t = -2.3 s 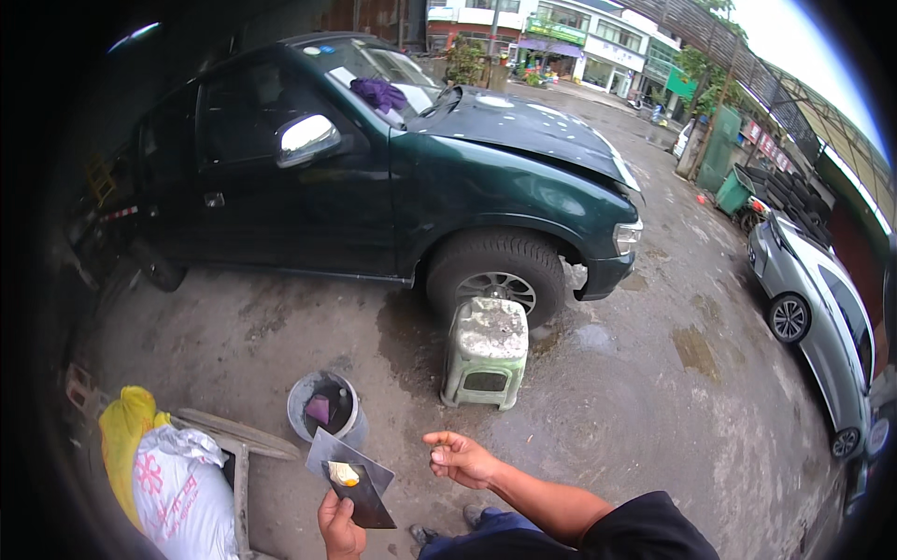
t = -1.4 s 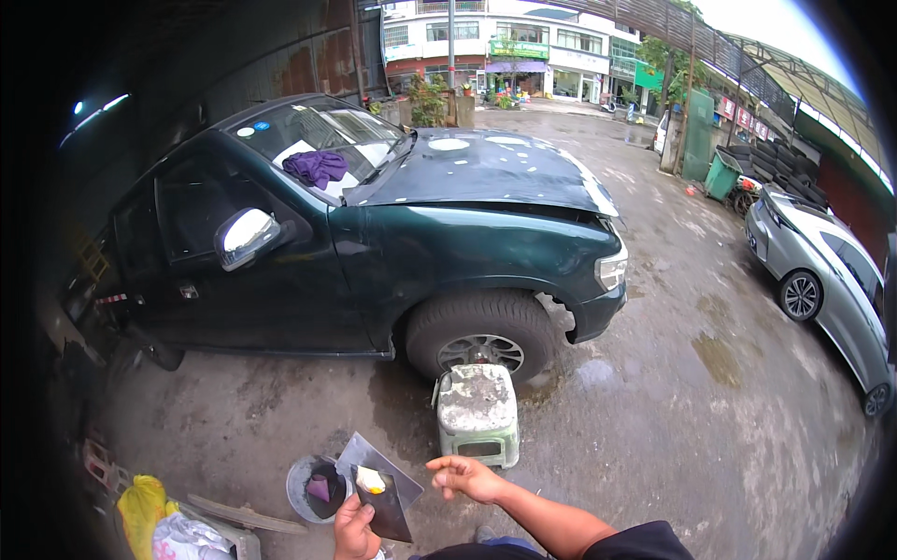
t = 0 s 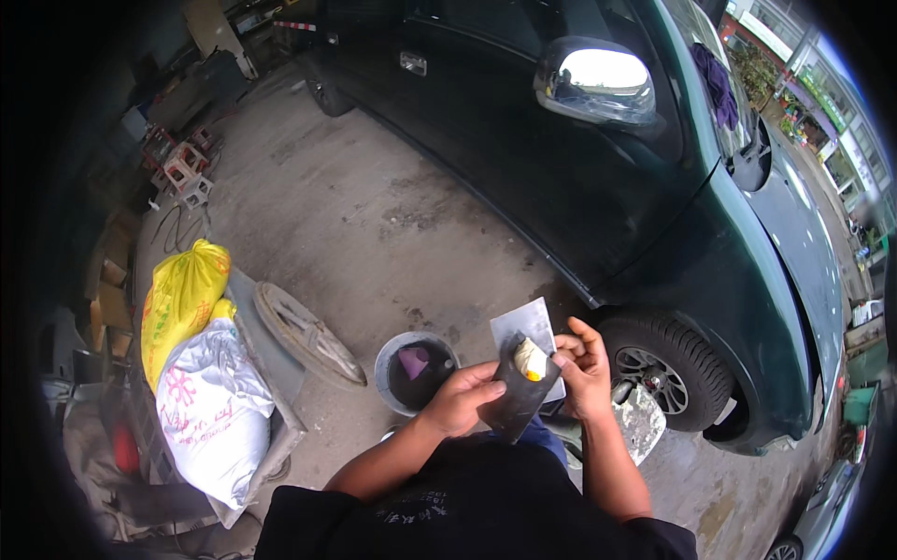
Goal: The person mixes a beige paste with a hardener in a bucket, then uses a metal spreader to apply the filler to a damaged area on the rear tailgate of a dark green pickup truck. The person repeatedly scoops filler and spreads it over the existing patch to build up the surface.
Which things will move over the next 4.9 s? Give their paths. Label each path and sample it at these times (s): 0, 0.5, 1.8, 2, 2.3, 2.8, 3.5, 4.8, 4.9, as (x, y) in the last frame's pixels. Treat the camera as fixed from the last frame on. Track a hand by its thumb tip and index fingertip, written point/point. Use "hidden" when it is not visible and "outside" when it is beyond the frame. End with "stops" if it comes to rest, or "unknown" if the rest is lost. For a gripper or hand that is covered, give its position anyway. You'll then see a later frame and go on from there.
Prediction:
metal spreader used as filler palette: (517, 388) (499, 254) (296, 130) (286, 114) (270, 105) (273, 88) (232, 91) (219, 90) (220, 89)
rectangular metal spreader: (524, 333) (571, 251) (310, 95) (300, 92) (284, 86) (273, 65) (247, 92) (230, 80) (233, 77)
left hand: (503, 388)/(524, 369) (488, 266)/(488, 242) (274, 136)/(301, 125) (268, 122)/(286, 114) (263, 106)/(265, 108) (254, 94)/(274, 86) (227, 96)/(233, 96) (208, 95)/(221, 90) (208, 93)/(222, 91)
right hand: (557, 359)/(572, 320) (587, 250)/(589, 216) (323, 100)/(295, 93) (312, 94)/(294, 91) (294, 85)/(277, 84) (289, 64)/(269, 62) (251, 88)/(245, 84) (238, 78)/(227, 80) (237, 76)/(230, 75)

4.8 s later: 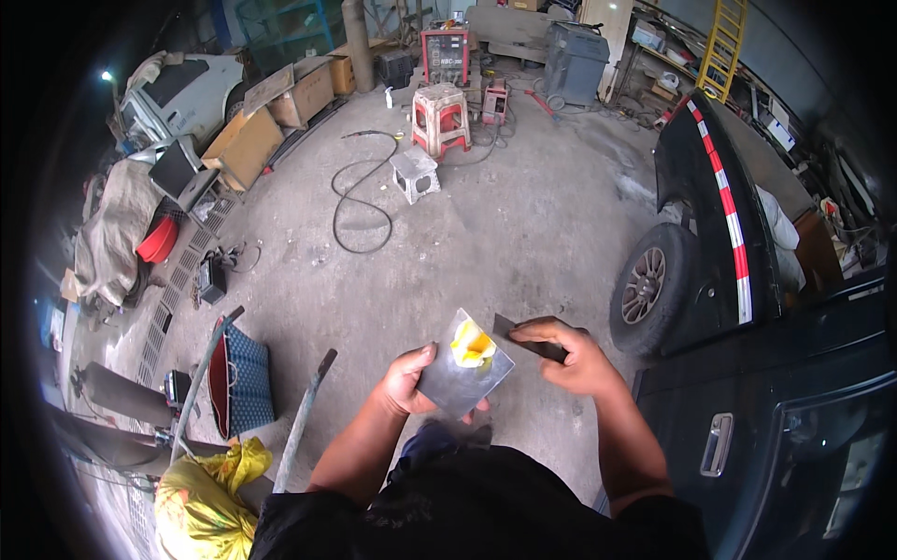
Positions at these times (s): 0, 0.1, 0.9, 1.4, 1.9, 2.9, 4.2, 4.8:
metal spreader used as filler palette: (465, 367) (481, 334) (511, 167) (543, 114) (539, 80) (572, 52) (594, 52) (610, 50)
rectangular metal spreader: (528, 339) (548, 312) (574, 162) (573, 122) (566, 101) (586, 74) (613, 48) (620, 44)
left hand: (426, 341)/(478, 348) (443, 312)/(489, 323) (505, 164)/(508, 163) (542, 116)/(541, 110) (537, 83)/(536, 80) (570, 53)/(571, 51) (586, 46)/(595, 53) (605, 44)/(614, 52)
right hand: (543, 364)/(521, 333) (557, 328)/(554, 288) (582, 167)/(600, 152) (578, 132)/(582, 120) (573, 110)/(572, 96) (591, 73)/(595, 69) (610, 53)/(610, 45) (624, 49)/(621, 40)

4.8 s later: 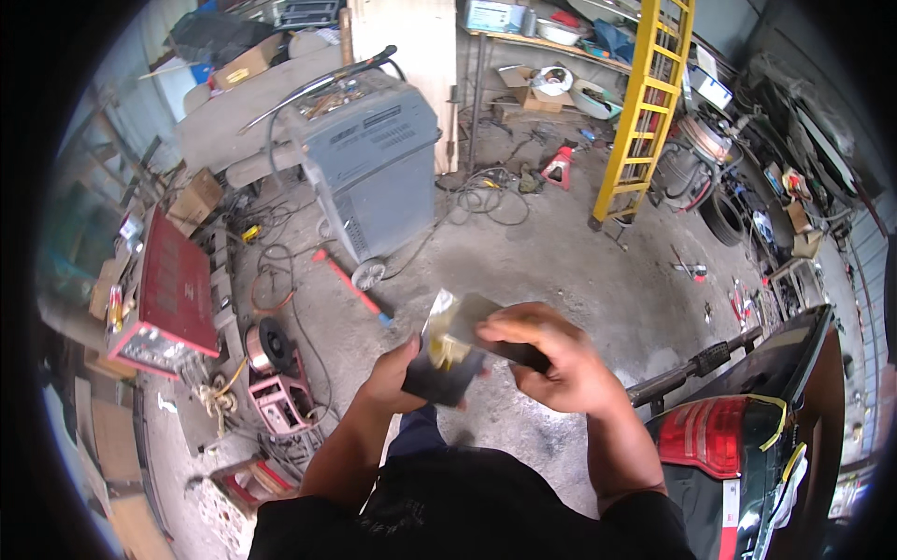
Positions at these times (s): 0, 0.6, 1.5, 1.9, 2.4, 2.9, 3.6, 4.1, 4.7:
metal spreader used as filler palette: (446, 354) (488, 188) (616, 177) (624, 155) (623, 143) (646, 142) (691, 156) (699, 164) (720, 165)
rectangular metal spreader: (493, 332) (520, 245) (659, 174) (639, 164) (654, 142) (644, 167) (688, 185) (730, 166) (731, 169)
left hand: (411, 332)/(466, 329) (458, 177)/(494, 182) (601, 156)/(621, 177) (616, 153)/(625, 160) (615, 126)/(632, 147) (638, 127)/(650, 143) (686, 146)/(694, 160) (698, 151)/(702, 170) (717, 155)/(722, 171)
right hand: (524, 359)/(495, 316) (535, 252)/(545, 215) (658, 191)/(663, 168) (640, 179)/(641, 159) (656, 159)/(653, 136) (650, 172)/(660, 165) (694, 189)/(701, 185) (732, 171)/(745, 169) (727, 173)/(733, 167)

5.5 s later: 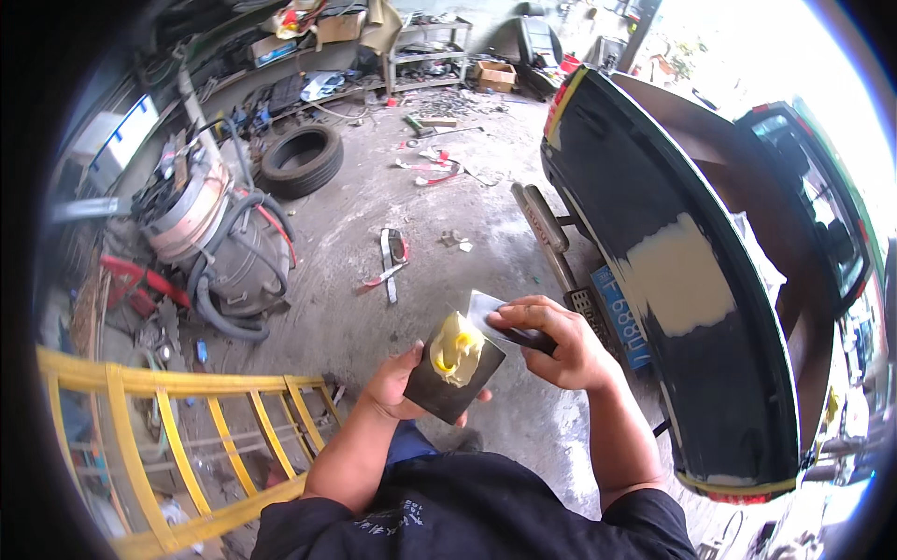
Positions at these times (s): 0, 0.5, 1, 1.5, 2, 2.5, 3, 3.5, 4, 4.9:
metal spreader used as filler palette: (454, 370) (467, 242) (447, 295) (488, 252) (470, 291) (502, 236) (466, 287) (485, 240) (473, 282) (484, 279)
rectangular metal spreader: (507, 322) (471, 302) (488, 278) (513, 277) (519, 259) (502, 315) (513, 270) (503, 270) (526, 251) (576, 270)
left hand: (410, 338)/(470, 337) (429, 265)/(462, 250) (430, 253)/(477, 287) (462, 245)/(498, 249) (449, 245)/(500, 278) (456, 236)/(505, 237) (449, 247)/(493, 282) (461, 234)/(494, 234) (454, 236)/(502, 271) (463, 243)/(503, 277)
right hand: (534, 351)/(502, 317) (482, 299)/(505, 258) (511, 327)/(490, 269) (526, 311)/(519, 267) (543, 308)/(517, 253) (519, 322)/(536, 281) (540, 316)/(521, 262) (515, 307)/(504, 264) (544, 302)/(523, 246) (584, 309)/(609, 255)

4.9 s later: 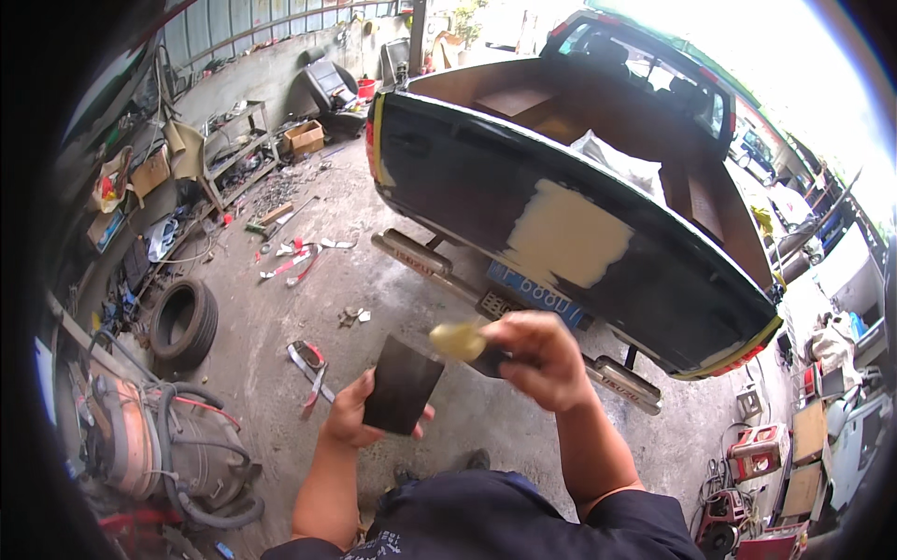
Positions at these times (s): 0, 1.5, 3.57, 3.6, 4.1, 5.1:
metal spreader used as filler palette: (402, 385) (415, 382) (403, 367) (402, 369) (387, 396) (373, 403)
rectangular metal spreader: (479, 350) (451, 385) (440, 370) (446, 363) (412, 345) (403, 354)
left hand: (363, 369)/(416, 369) (403, 391)/(423, 367) (382, 384)/(398, 354) (382, 382)/(399, 355) (346, 379)/(398, 371) (327, 383)/(383, 372)
right hand: (507, 373)/(502, 323) (466, 376)/(464, 324) (458, 367)/(454, 310) (467, 359)/(464, 300) (445, 364)/(408, 327) (446, 375)/(395, 349)

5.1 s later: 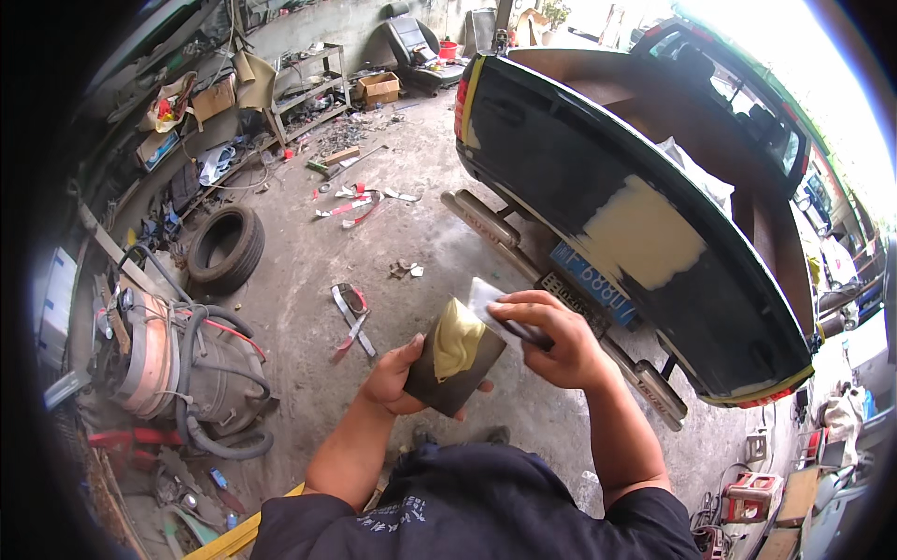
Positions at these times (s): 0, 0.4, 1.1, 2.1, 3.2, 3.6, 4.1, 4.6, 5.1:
metal spreader used as filler palette: (454, 360) (457, 302) (424, 375) (420, 297) (400, 209) (386, 166) (422, 158) (437, 135) (421, 122)
rectangular metal spreader: (502, 315) (486, 368) (461, 343) (445, 247) (427, 169) (448, 154) (448, 170) (490, 162) (456, 156)
left hand: (411, 330)/(469, 329) (426, 332)/(456, 302) (385, 345)/(441, 353) (378, 275)/(434, 269) (373, 191)/(416, 197) (365, 158)/(393, 159) (406, 157)/(416, 151) (422, 130)/(435, 128) (411, 114)/(427, 113)
right hand: (536, 344)/(500, 308) (504, 367)/(502, 317) (496, 373)/(456, 335) (486, 274)/(446, 241) (452, 191)/(424, 158) (458, 163)/(468, 134) (448, 192)/(456, 163) (498, 172)/(508, 151) (462, 152)/(478, 144)

